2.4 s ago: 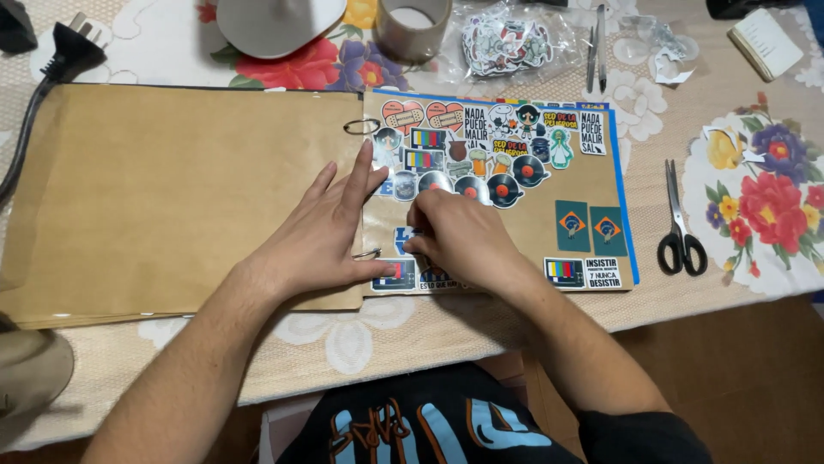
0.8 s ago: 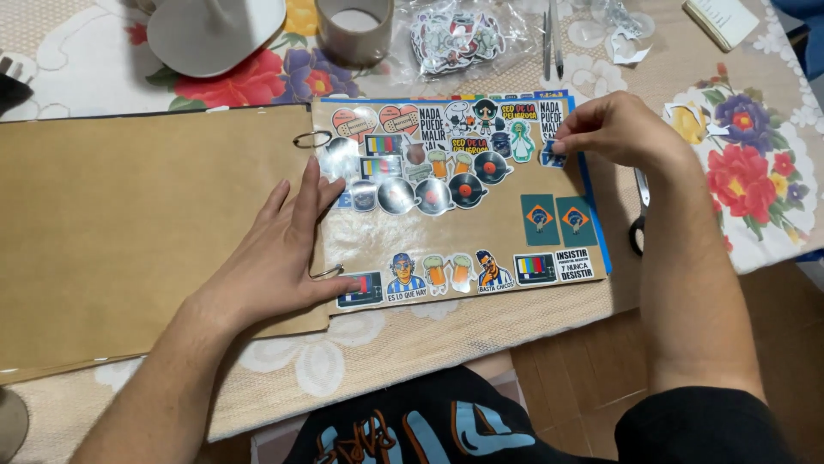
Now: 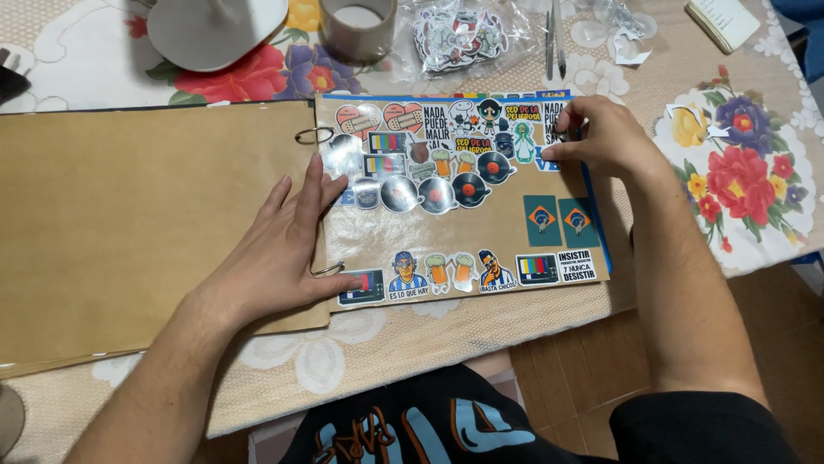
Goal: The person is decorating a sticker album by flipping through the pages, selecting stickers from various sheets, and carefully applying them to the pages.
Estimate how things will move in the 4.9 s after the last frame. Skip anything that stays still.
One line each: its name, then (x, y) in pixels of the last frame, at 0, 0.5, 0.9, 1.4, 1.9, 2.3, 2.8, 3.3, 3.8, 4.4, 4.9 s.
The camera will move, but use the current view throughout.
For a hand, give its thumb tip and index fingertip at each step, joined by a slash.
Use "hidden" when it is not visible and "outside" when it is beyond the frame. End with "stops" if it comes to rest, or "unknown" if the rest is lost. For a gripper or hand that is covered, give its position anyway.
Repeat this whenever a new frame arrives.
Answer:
retro TV sticker: (362, 287) (362, 287) (362, 287) (362, 287) (359, 294) (364, 251) (347, 224) stops
'Es lo que hay' man in cap sticker: (407, 276) (407, 276) (407, 276) (407, 276) (407, 276) (407, 276) (407, 276) (407, 276) (404, 276) (406, 284) (394, 226)
left hand: (363, 286)/(316, 157) (365, 287)/(316, 158) (361, 285)/(319, 162) (332, 285)/(325, 169) (334, 283)/(326, 169) (333, 285)/(316, 166) (334, 290)/(316, 163) (330, 288)/(320, 166) (346, 299)/(334, 172) stops
right hand: (545, 158)/(566, 136) (444, 278)/(445, 246) (431, 277)/(440, 251) (378, 305)/(379, 271) (367, 287)/(388, 285) (370, 246)/(386, 249) (351, 218)/(365, 214) (362, 214)/(377, 191) (399, 289)/(407, 254) (406, 276)/(417, 273) (394, 212)/(416, 213)

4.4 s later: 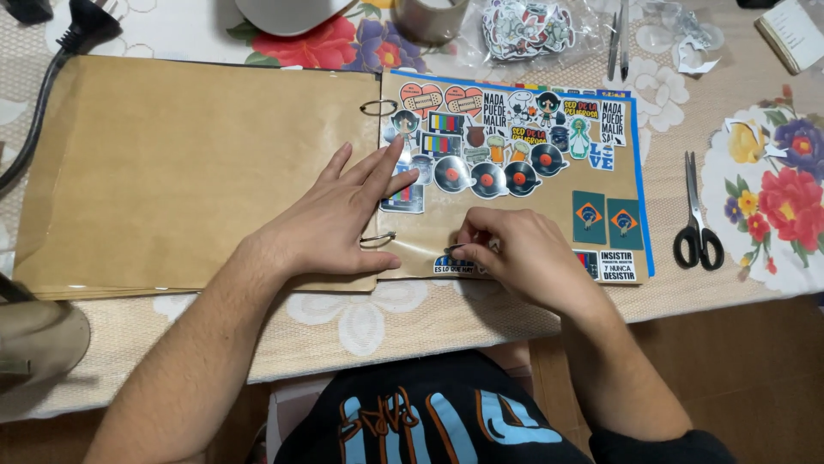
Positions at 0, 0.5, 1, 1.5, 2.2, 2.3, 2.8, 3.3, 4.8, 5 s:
'Es lo que hay' man in cap sticker: (455, 259) (447, 203) (435, 197) (442, 194) stops
beer mugs sticker: (493, 256) (493, 256) (493, 256) (493, 256) (497, 256) (498, 258) (495, 216) (481, 209) stops
left hand: (397, 270)/(403, 141) (394, 269)/(402, 142) (393, 270)/(403, 143) (396, 269)/(402, 138) (465, 287)/(510, 155) (465, 289)/(508, 154) (451, 276)/(475, 114) (434, 263)/(449, 142) (456, 273)/(499, 188) (472, 277)/(530, 168)
right hand: (454, 252)/(464, 251) (446, 191)/(467, 194) (430, 187)/(451, 184) (532, 204)/(538, 188) (489, 254)/(498, 248) (490, 253)/(499, 252) (490, 209)/(500, 208) (476, 202)/(489, 201) (529, 267)/(539, 242) (527, 270)/(546, 250)

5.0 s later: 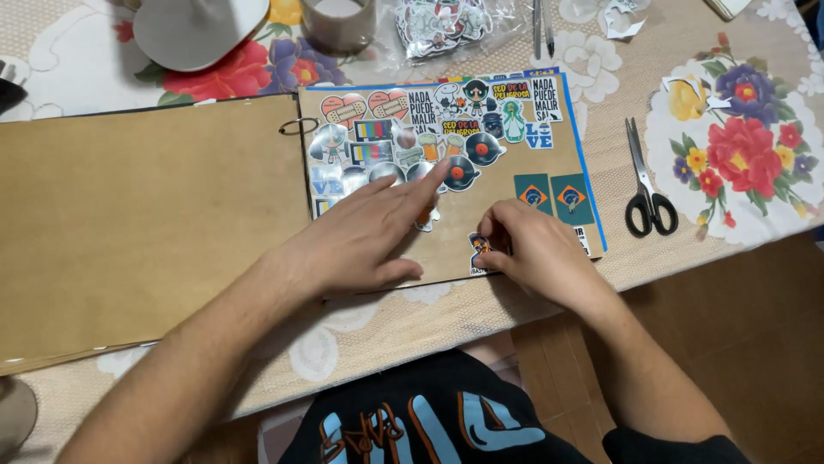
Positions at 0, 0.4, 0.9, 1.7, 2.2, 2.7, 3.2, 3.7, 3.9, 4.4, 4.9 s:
'Basta chicos' man sticker: (484, 253) (485, 254) (487, 263) (500, 268) (466, 201) (449, 204) (444, 206) (451, 212) stops
left hand: (418, 280)/(447, 164) (450, 282)/(494, 145) (457, 281)/(492, 140) (454, 281)/(492, 138) (417, 264)/(413, 113) (410, 282)/(414, 169) (410, 281)/(419, 171) (424, 277)/(437, 157) (498, 293)/(550, 175) (503, 295)/(553, 167) (502, 295)/(553, 166)
right hand: (477, 263)/(492, 240) (479, 262)/(487, 238) (488, 257)/(491, 254) (492, 272)/(498, 265) (457, 199)/(469, 182) (441, 205)/(456, 188) (437, 207)/(464, 181) (566, 210)/(576, 198) (530, 265)/(536, 236) (534, 255)/(536, 248) (538, 261)/(542, 259)

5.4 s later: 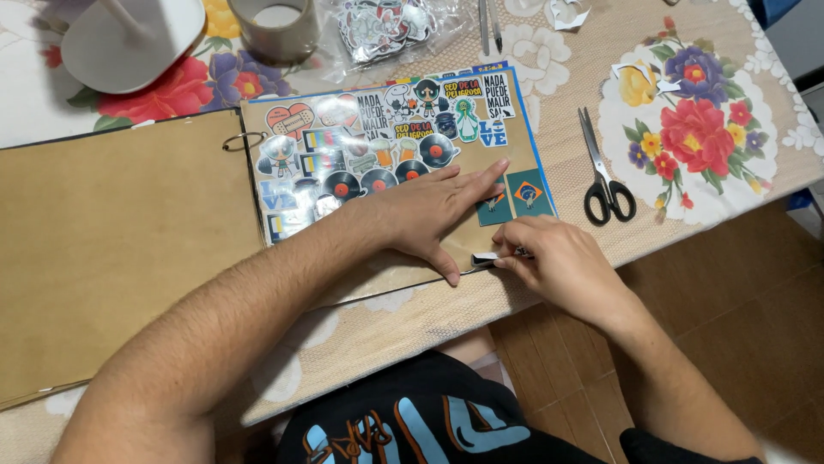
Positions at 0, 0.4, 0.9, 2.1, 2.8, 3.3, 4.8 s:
retro TV sticker: (489, 259) (493, 259) (507, 218) (435, 196) (312, 254) stops
left hand: (467, 295)/(504, 161) (467, 295)/(504, 161) (456, 202)/(407, 26) (402, 261)/(393, 186) (316, 352)/(333, 325) (313, 336)/(334, 302) (488, 281)/(528, 173)
right hand: (500, 263)/(507, 262) (505, 267)/(518, 267) (522, 219)/(524, 219) (435, 193)/(436, 182) (324, 244)/(326, 234) (321, 245)/(324, 234) (532, 248)/(550, 222)

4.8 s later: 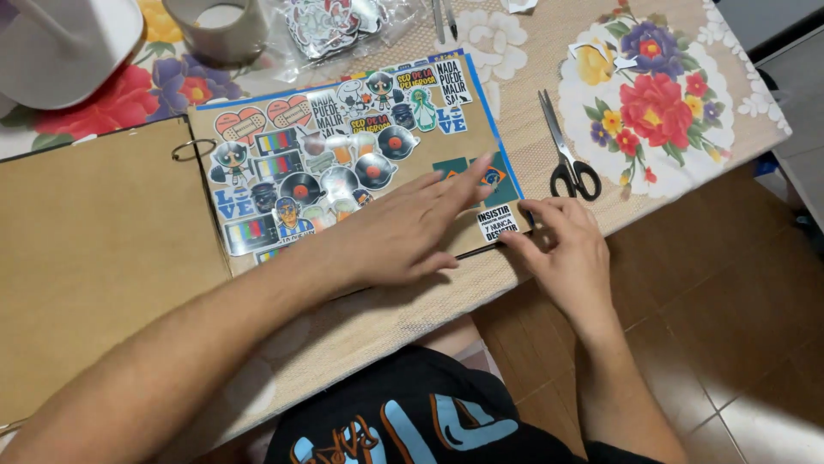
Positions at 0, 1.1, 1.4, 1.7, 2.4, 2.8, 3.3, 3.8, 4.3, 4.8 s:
'Insistir y nunca desistir' sticker: (497, 223) (467, 149) (442, 142) (431, 142) stops
green Brazil flag sticker: (493, 178) (493, 178) (493, 178) (493, 178) (493, 178) (493, 179) (496, 183) (505, 192) (451, 152) (400, 302)
left hand: (460, 270)/(488, 159) (408, 147)/outside (365, 264)/(282, 156) (365, 273)/(286, 176) (381, 248)/(336, 142) (456, 164)/(484, 85) (458, 165)/(486, 90) (393, 85)/outside (268, 334)/(154, 276) (381, 298)/(359, 234)
right hand: (504, 234)/(520, 206) (471, 141)/(481, 127) (444, 137)/(454, 123) (430, 137)/(441, 124) (496, 180)/(496, 135) (491, 185)/(501, 156) (501, 177)/(506, 171) (521, 184)/(523, 172) (469, 154)/(474, 131) (417, 310)/(425, 305)

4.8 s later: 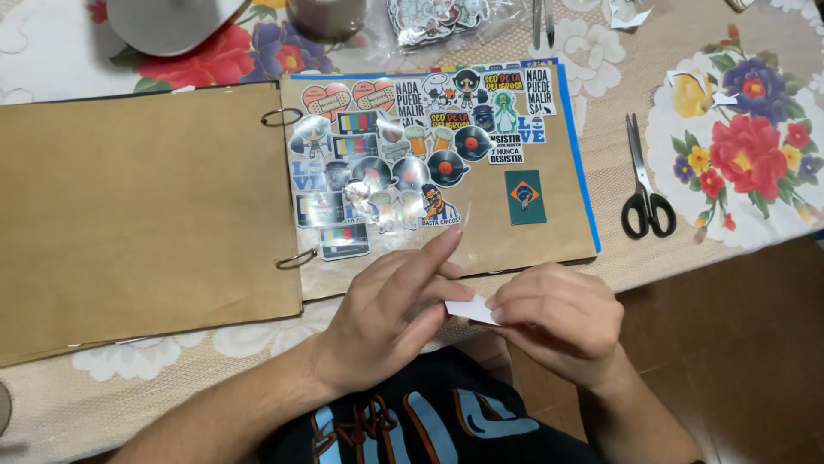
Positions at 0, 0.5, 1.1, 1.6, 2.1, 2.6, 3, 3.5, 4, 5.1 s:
green Brazil flag sticker: (474, 309) (361, 108) (554, 113) (551, 114) (356, 41) (215, 183) (229, 188) (243, 187) (333, 250) (419, 224)
green Brazil flag sticker: (524, 196) (524, 196) (524, 199) (527, 206) (499, 233) (399, 251) (545, 164) (503, 214) (543, 191) (607, 216)
left hand: (444, 299)/(448, 235) (416, 234)/(293, 131) (499, 250)/(541, 90) (499, 252)/(538, 94) (413, 177)/(271, 30) (310, 289)/(123, 240) (309, 293)/(138, 256) (317, 296)/(156, 263) (321, 295)/(210, 213) (428, 319)/(374, 252)
right hand: (485, 320)/(493, 316) (509, 216)/(519, 173) (528, 211)/(538, 165) (532, 196)/(548, 198) (516, 230)/(520, 200) (400, 243)/(403, 228) (558, 149)/(567, 131) (509, 201)/(511, 184) (567, 183)/(581, 173) (622, 205)/(628, 174)

